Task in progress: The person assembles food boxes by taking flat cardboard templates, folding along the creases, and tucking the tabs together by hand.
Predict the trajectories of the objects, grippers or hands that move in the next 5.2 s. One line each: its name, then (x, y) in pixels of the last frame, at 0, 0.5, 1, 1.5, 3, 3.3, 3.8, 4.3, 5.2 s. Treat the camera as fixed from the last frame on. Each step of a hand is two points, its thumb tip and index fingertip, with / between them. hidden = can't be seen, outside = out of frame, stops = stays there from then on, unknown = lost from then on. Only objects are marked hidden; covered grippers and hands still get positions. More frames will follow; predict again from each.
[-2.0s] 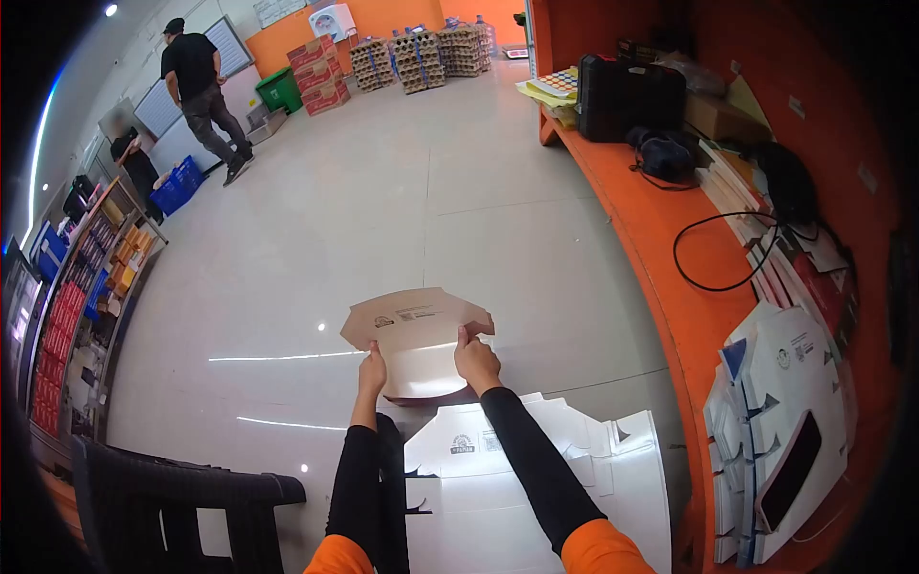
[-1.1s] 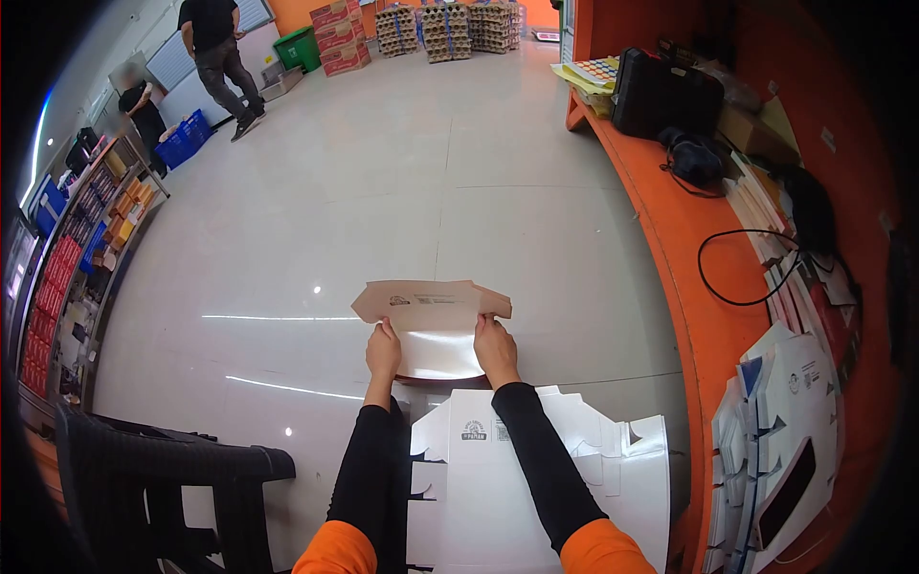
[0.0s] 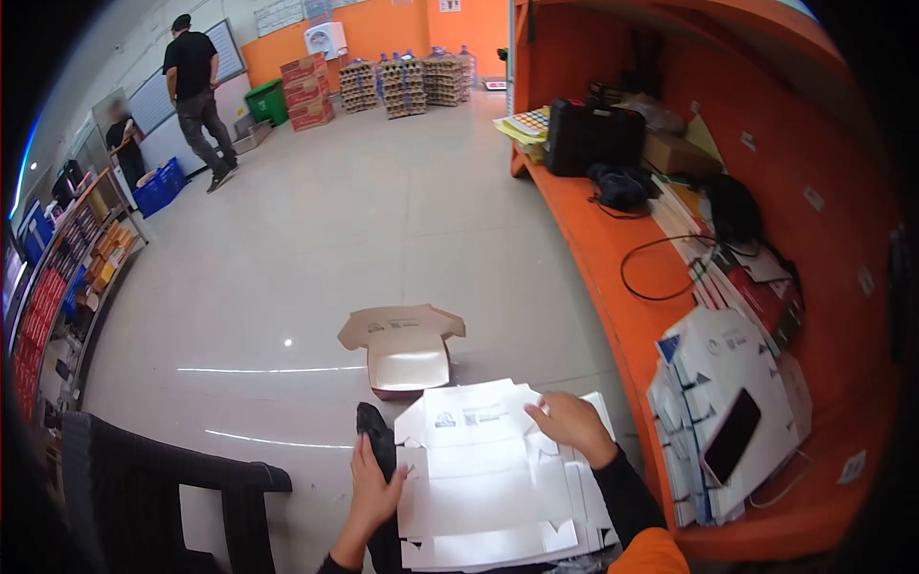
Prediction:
red and white cardboard food box: (478, 474) (482, 482) (477, 480) (483, 474) (405, 473) (396, 481) (407, 488) (415, 484) (487, 504)
left hand: (403, 469)/(365, 438) (439, 530)/(401, 505) (409, 520)/(394, 512) (426, 541)/(425, 533) (459, 573)/(429, 529) (431, 553)/(426, 517) (424, 552)/(408, 511) (470, 567)/(459, 537) outside/(493, 564)
right hand: (531, 407)/(546, 410) (549, 508)/(576, 486) (546, 499)/(563, 494) (571, 496)/(576, 495) (462, 535)/(461, 532) (502, 524)/(458, 528) outside (486, 571)/(474, 569) (513, 559)/(519, 538)

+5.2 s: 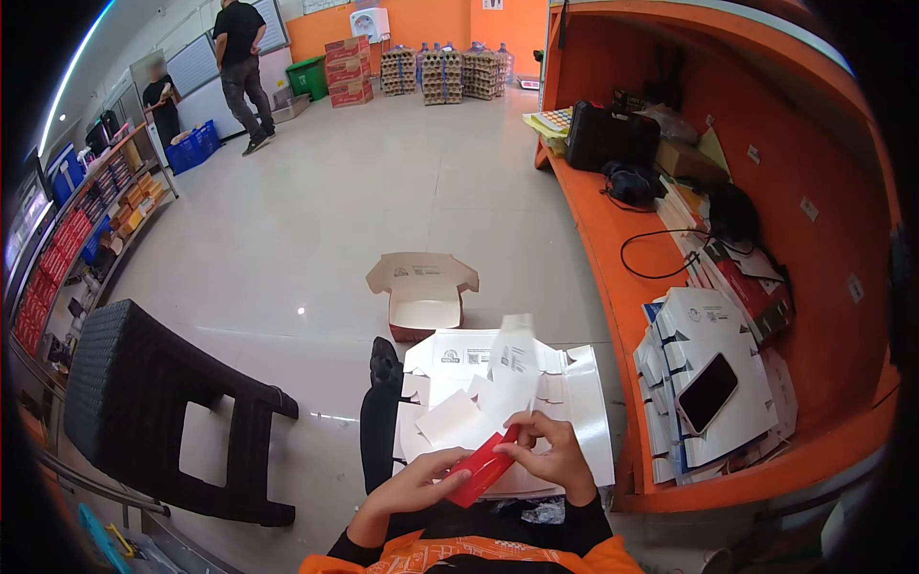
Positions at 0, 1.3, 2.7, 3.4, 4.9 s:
red and white cardboard food box: (481, 416) (462, 433) (482, 407) (504, 423) (489, 431)
left hand: (469, 475)/(481, 461) (450, 472)/(460, 441) (441, 467)/(404, 413) (456, 464)/(469, 424) (451, 467)/(427, 387)
right hand: (500, 448)/(507, 425) (480, 476)/(477, 464) (491, 459)/(488, 426) (478, 422)/(472, 414) (446, 444)/(439, 441)

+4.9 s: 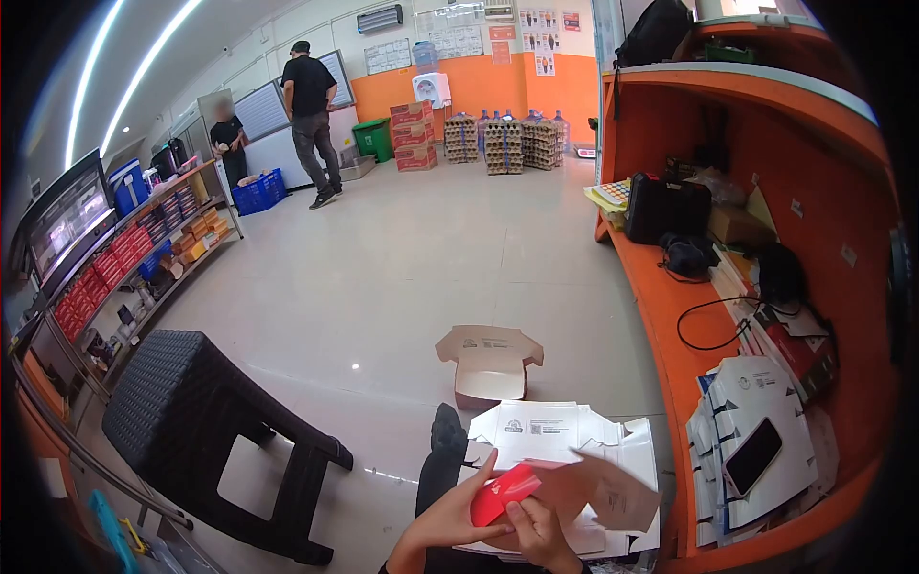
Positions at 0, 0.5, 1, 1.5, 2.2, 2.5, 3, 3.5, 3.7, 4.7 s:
red and white cardboard food box: (553, 495) (541, 444) (552, 454) (552, 450) (566, 465) (562, 462) (561, 464) (561, 463) stops
left hand: (515, 525)/(499, 453) (516, 495)/(486, 433) (510, 501)/(494, 445) (504, 495)/(491, 443) (521, 501)/(506, 445) (512, 499)/(500, 443) (516, 499)/(500, 448) (520, 496)/(498, 443) (522, 496)/(497, 443) (528, 493)/(492, 434)
right hand: (512, 505)/(504, 502) (571, 485)/(560, 469) (534, 484)/(553, 466) (529, 488)/(543, 458) (528, 486)/(553, 456) (538, 482)/(553, 461) (529, 484)/(549, 459) (534, 484)/(550, 459) (534, 485)/(555, 454) (529, 479)/(555, 453)

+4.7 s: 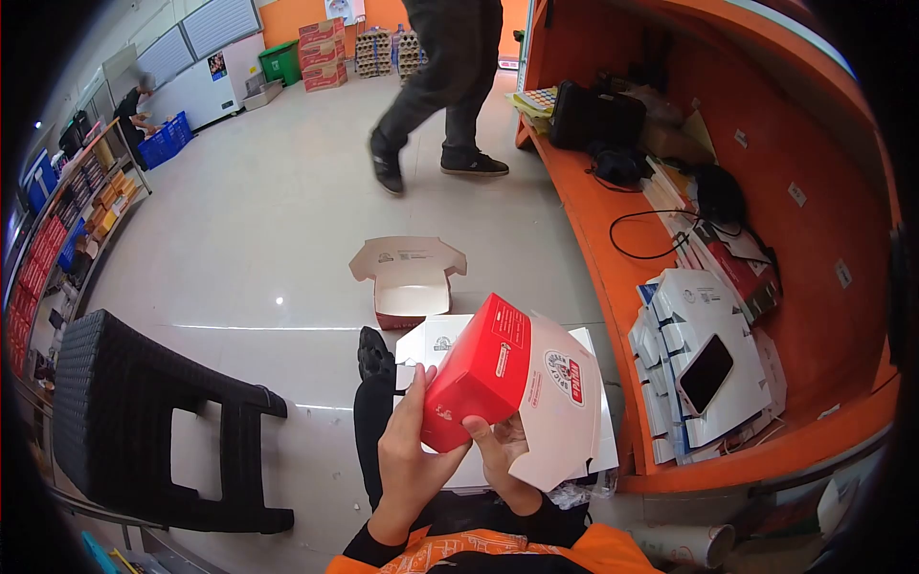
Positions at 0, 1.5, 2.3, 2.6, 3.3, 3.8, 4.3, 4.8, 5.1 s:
red and white cardboard food box: (505, 382) (403, 264) (402, 270) (406, 262) (409, 266) (409, 268) (418, 266) (402, 272) (402, 271)
left hand: (472, 428)/(418, 364) (372, 295)/(362, 283) (367, 287)/(354, 283) (444, 275)/(429, 283) (437, 278)/(428, 283) (436, 278)/(429, 279) (398, 270)/(383, 279) (361, 268)/(361, 281) (361, 270)/(361, 279)
right hand: (470, 414)/(496, 378) (440, 285)/(443, 276) (443, 308)/(444, 297) (443, 314)/(446, 305) (447, 310)/(442, 292) (450, 305)/(442, 292) (450, 279)/(449, 273) (435, 267)/(438, 278) (436, 268)/(437, 276)

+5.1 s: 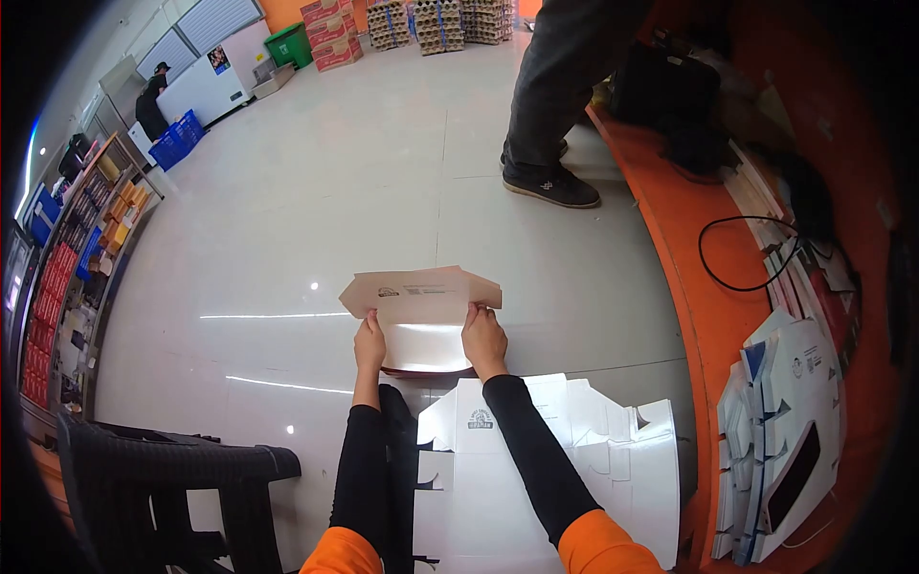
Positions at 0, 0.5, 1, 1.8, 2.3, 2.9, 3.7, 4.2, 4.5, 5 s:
red and white cardboard food box: (424, 320) (421, 323) (416, 461) stops
red and white cardboard food box: (503, 485) (503, 485) (503, 485) (532, 511) (542, 520) (538, 534) (492, 514) (442, 518) (462, 549) (487, 559)
left hand: (372, 308)/(375, 314) (363, 312)/(363, 318) (448, 538)/(397, 506) outside/(484, 564) outside outside outside outside outside outside
right hand: (472, 305)/(475, 312) (473, 300)/(482, 311) (607, 516)/(634, 502) (606, 540)/(633, 526) (640, 549)/(651, 529) outside/(611, 571) outside outside outside outside

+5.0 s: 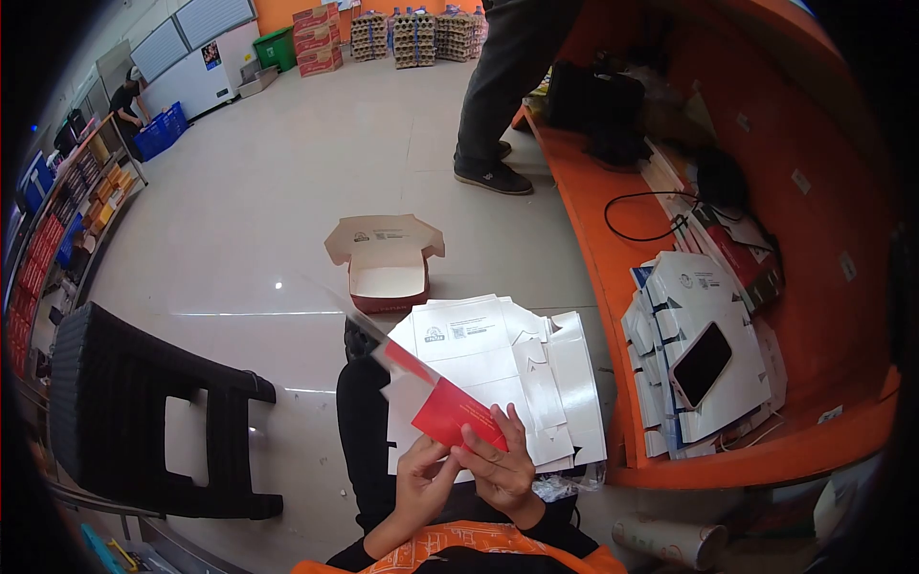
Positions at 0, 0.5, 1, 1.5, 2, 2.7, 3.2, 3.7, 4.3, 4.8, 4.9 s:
red and white cardboard food box: (428, 390) (467, 391) (469, 409) (446, 418) (443, 422) (444, 383) (499, 412) (523, 422) (514, 401) (498, 396) (496, 396)
left hand: (459, 456)/(464, 428) (449, 477)/(455, 450) (448, 481)/(464, 474) (451, 482)/(463, 470) (450, 485)/(464, 471) (350, 398)/(284, 377) (468, 484)/(433, 443) (453, 459)/(468, 427) (458, 449)/(469, 416) (453, 446)/(462, 420) (450, 447)/(458, 421)
right hand: (463, 461)/(451, 449) (533, 402)/(532, 359) (497, 446)/(500, 424) (484, 464)/(481, 453) (477, 473)/(474, 464) (493, 457)/(493, 423) (478, 442)/(469, 421) (498, 412)/(473, 406) (495, 416)/(470, 415) (485, 423)/(457, 422) (483, 424)/(456, 423)

